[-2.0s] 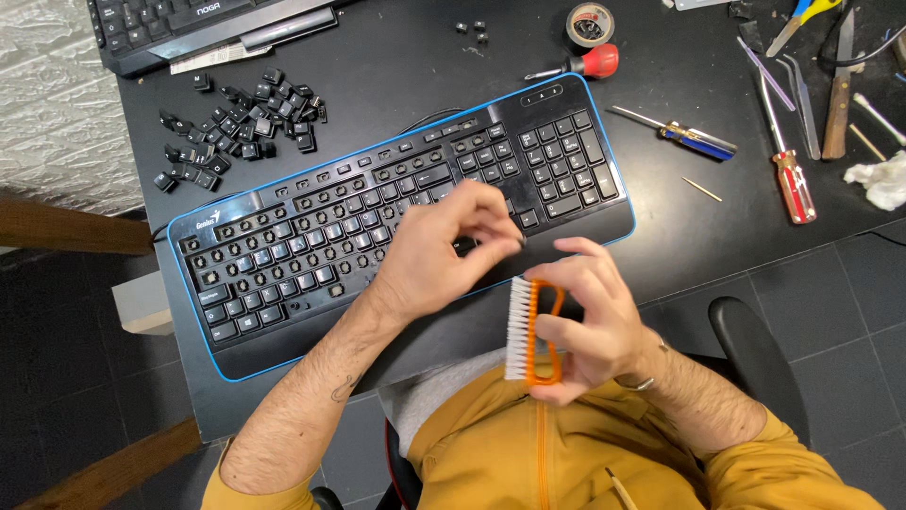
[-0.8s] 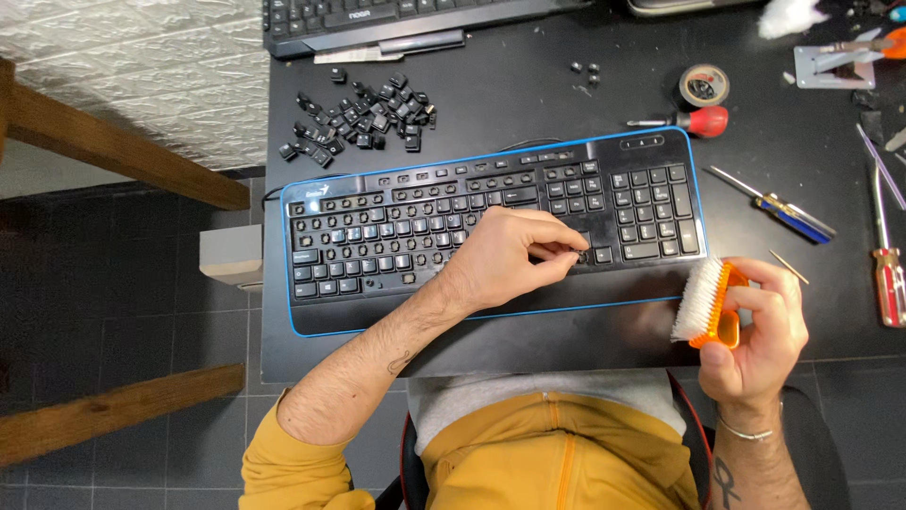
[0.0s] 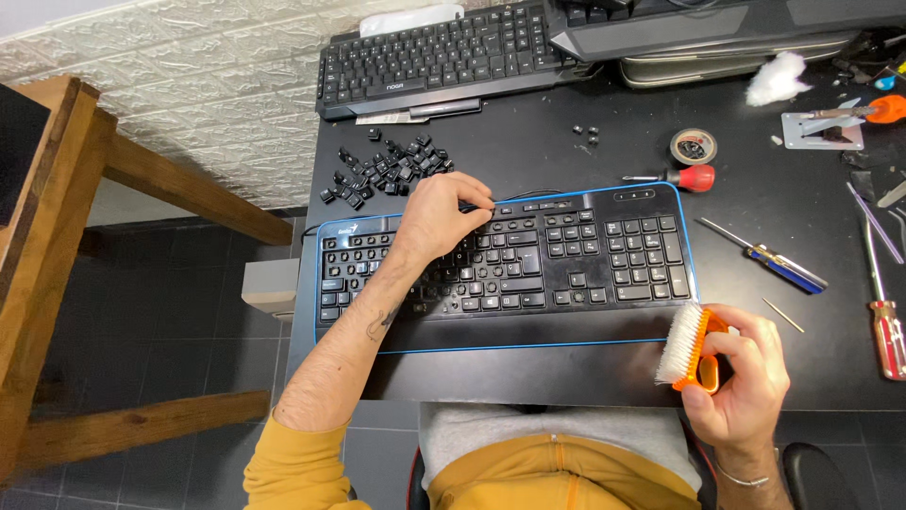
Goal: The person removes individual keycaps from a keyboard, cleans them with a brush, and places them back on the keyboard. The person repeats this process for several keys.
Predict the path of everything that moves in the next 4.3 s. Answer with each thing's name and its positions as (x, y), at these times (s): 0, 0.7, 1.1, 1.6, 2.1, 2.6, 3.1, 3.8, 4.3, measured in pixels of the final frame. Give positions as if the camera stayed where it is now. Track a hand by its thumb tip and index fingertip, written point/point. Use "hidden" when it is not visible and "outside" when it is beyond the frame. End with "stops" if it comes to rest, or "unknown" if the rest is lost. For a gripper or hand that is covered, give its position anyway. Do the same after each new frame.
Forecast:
left hand: (487, 211)/(493, 210) (479, 213)/(477, 211) (486, 218)/(486, 212) (485, 218)/(491, 212) (481, 204)/(487, 208) (483, 207)/(490, 207) (478, 204)/(491, 203) (404, 164)/(407, 147) (401, 168)/(399, 162)
right hand: (690, 387)/(702, 352) (689, 385)/(701, 353) (688, 387)/(701, 354) (688, 386)/(700, 351) (691, 386)/(703, 352) (690, 387)/(703, 352) (686, 383)/(701, 351) (678, 373)/(698, 346) (676, 366)/(695, 343)

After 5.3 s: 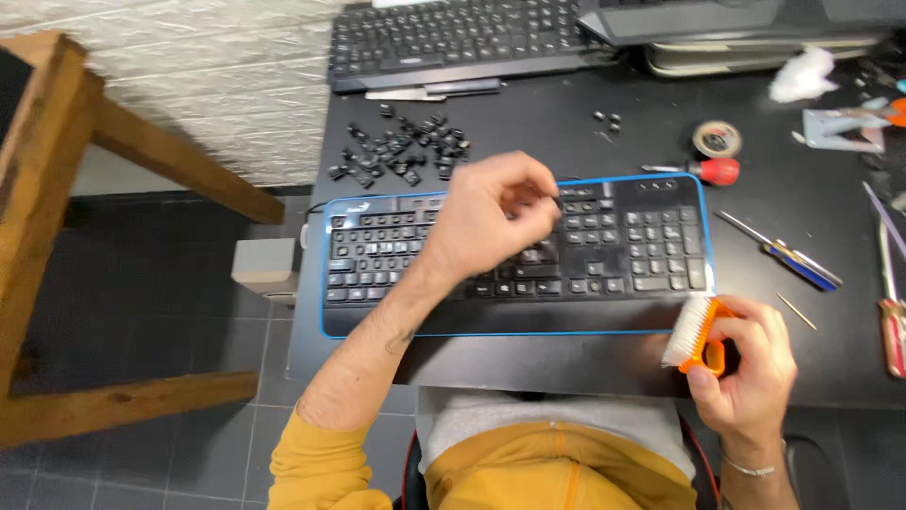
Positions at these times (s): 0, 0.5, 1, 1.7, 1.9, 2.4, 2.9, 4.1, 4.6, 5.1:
orange nail brush with white bristles: (695, 334) (649, 357) (614, 388) (594, 411) (626, 376) (586, 389) (620, 334) (630, 311) (610, 311) (616, 322)
black keycap: (556, 204) (626, 292) (616, 285) (611, 283) (612, 283) (601, 269) (612, 299) (609, 297) (608, 290) (607, 286)
left hand: (548, 207)/(552, 200) (617, 299)/(624, 283) (607, 292)/(612, 278) (605, 286)/(607, 278) (609, 295)/(619, 265) (599, 276)/(612, 239) (609, 305)/(616, 291) (608, 306)/(616, 289) (603, 297)/(610, 279) (605, 295)/(611, 279)
right hand: (694, 366)/(708, 339) (629, 415)/(659, 364) (594, 445)/(617, 387) (594, 475)/(601, 409) (613, 436)/(629, 383) (578, 444)/(592, 393) (595, 376)/(626, 340) (606, 352)/(640, 317) (577, 332)/(619, 318) (595, 368)/(625, 328)

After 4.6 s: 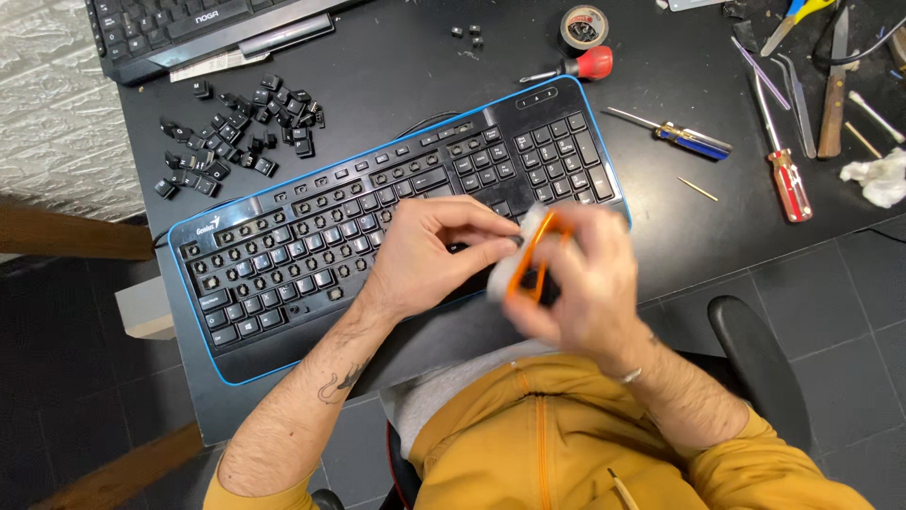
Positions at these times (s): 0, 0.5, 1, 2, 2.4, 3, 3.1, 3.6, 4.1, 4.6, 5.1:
orange nail brush with white bristles: (527, 258) (535, 270) (550, 303) (536, 322) (569, 210) (574, 231) (570, 262) (559, 264) (539, 260) (590, 225) (611, 224)
black keycap: (517, 239) (514, 236) (512, 225) (502, 219) (515, 240) (514, 238) (512, 235) (511, 235) (507, 243) (473, 218) (458, 203)
left hand: (514, 249)/(516, 227) (515, 247)/(516, 227) (511, 235)/(510, 218) (502, 228)/(501, 211) (516, 249)/(518, 231) (515, 246)/(522, 223) (513, 242)/(523, 220) (511, 248)/(510, 224) (509, 256)/(501, 225) (476, 228)/(479, 213) (463, 215)/(463, 200)
right hand: (501, 292)/(538, 263) (526, 328)/(547, 272) (552, 377)/(553, 305) (549, 397)/(539, 323) (544, 249)/(582, 223) (568, 276)/(590, 233) (566, 320)/(579, 259) (552, 321)/(570, 264) (528, 310)/(553, 260) (561, 260)/(596, 227) (587, 257)/(621, 227)

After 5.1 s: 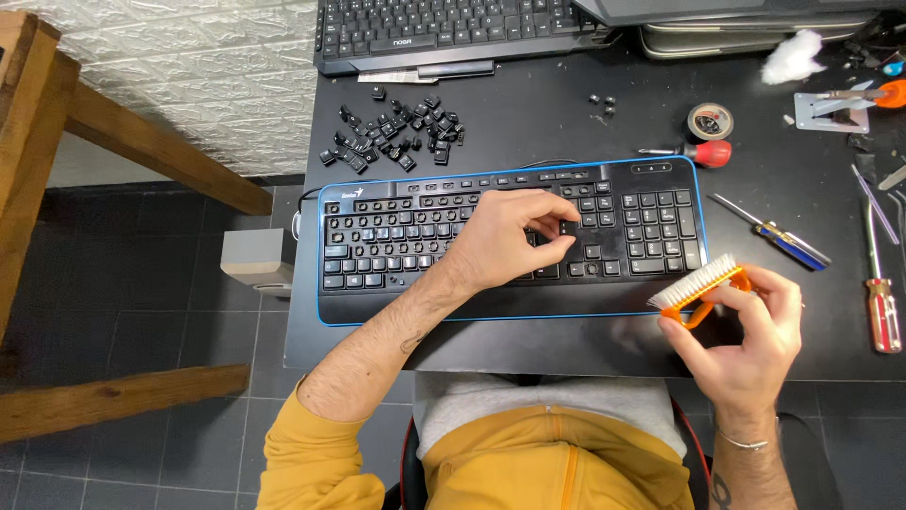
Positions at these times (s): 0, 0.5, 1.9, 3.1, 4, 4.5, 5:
black keycap: (569, 228) (458, 203) (448, 216) stops
left hand: (570, 240)/(575, 226) (459, 212)/(462, 196) (452, 227)/(450, 211) (452, 231)/(451, 212) (448, 229)/(451, 221) (457, 225)/(453, 222) (459, 225)/(457, 212)

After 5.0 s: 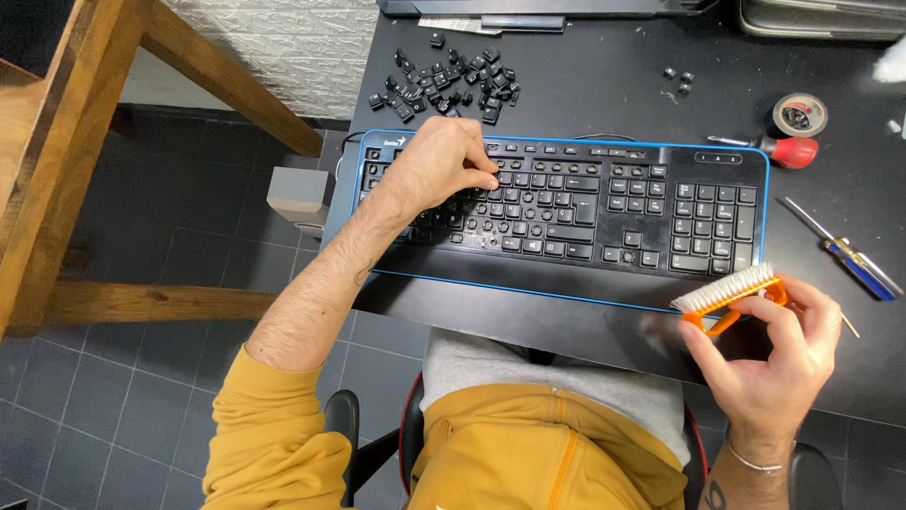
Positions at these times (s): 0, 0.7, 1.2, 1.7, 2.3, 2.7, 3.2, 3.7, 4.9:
orange nail brush with white bristles: (728, 297) (729, 298) (729, 298) (728, 299) (726, 292) (731, 291) (743, 280) (642, 220) (678, 211)
black keycap: (375, 101) (375, 101) (375, 101) (378, 99) (380, 98) (382, 97) (489, 76) (599, 143) (610, 181)
left hand: (497, 186)/(498, 172) (494, 179)/(496, 172) (490, 173)/(484, 172) (420, 97)/(415, 99) (368, 94)/(369, 73) (384, 108)/(383, 83) (483, 84)/(485, 63) (592, 156)/(594, 130) (605, 187)/(609, 173)
right hand: (685, 319)/(737, 306) (687, 319)/(738, 305) (686, 320)/(738, 306) (691, 319)/(739, 308) (688, 313)/(736, 298) (689, 313)/(740, 294) (743, 320)/(758, 281) (615, 276)/(649, 215) (678, 262)/(681, 206)

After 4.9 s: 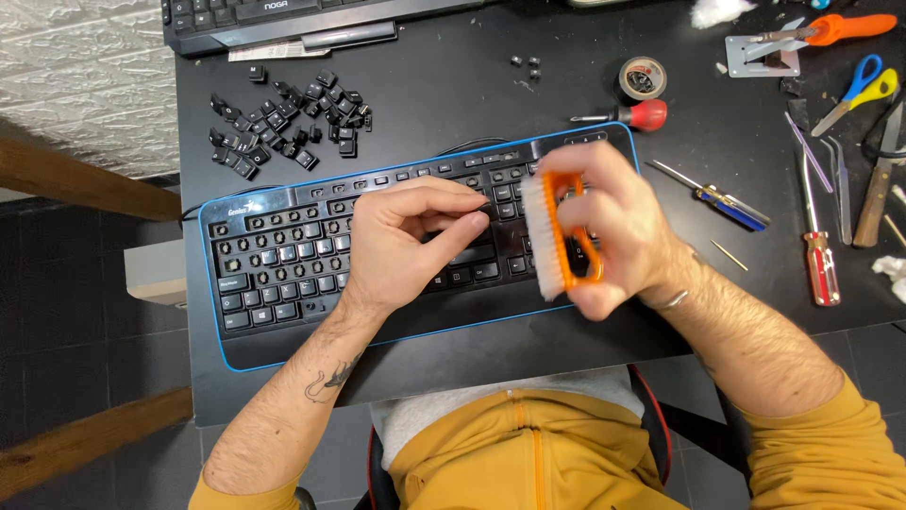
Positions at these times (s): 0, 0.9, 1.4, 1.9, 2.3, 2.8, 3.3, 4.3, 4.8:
orange nail brush with white bristles: (559, 234) (568, 143) (523, 165) (514, 171) (511, 172) (519, 178) stops
black keycap: (486, 210) (498, 232) (498, 231) (493, 222) (492, 217) (494, 218) (574, 231) (704, 252) (705, 254)
wooden toothpick: (731, 256) (731, 256) (731, 256) (731, 256) (731, 256) (725, 254) (719, 253) (707, 263) (695, 280)
left hand: (482, 219)/(481, 205) (495, 242)/(490, 227) (496, 243)/(489, 226) (491, 235)/(490, 212) (491, 227)/(489, 206) (489, 226)/(493, 211) (663, 285)/(684, 279) (693, 248)/(709, 250) (693, 249)/(707, 250)
right hand: (576, 294)/(560, 224) (542, 183)/(589, 146) (511, 215)/(537, 170) (508, 217)/(533, 177) (502, 220)/(532, 167) (623, 224)/(638, 211) (734, 268)/(745, 249) (743, 263)/(738, 264) (718, 268)/(719, 273)

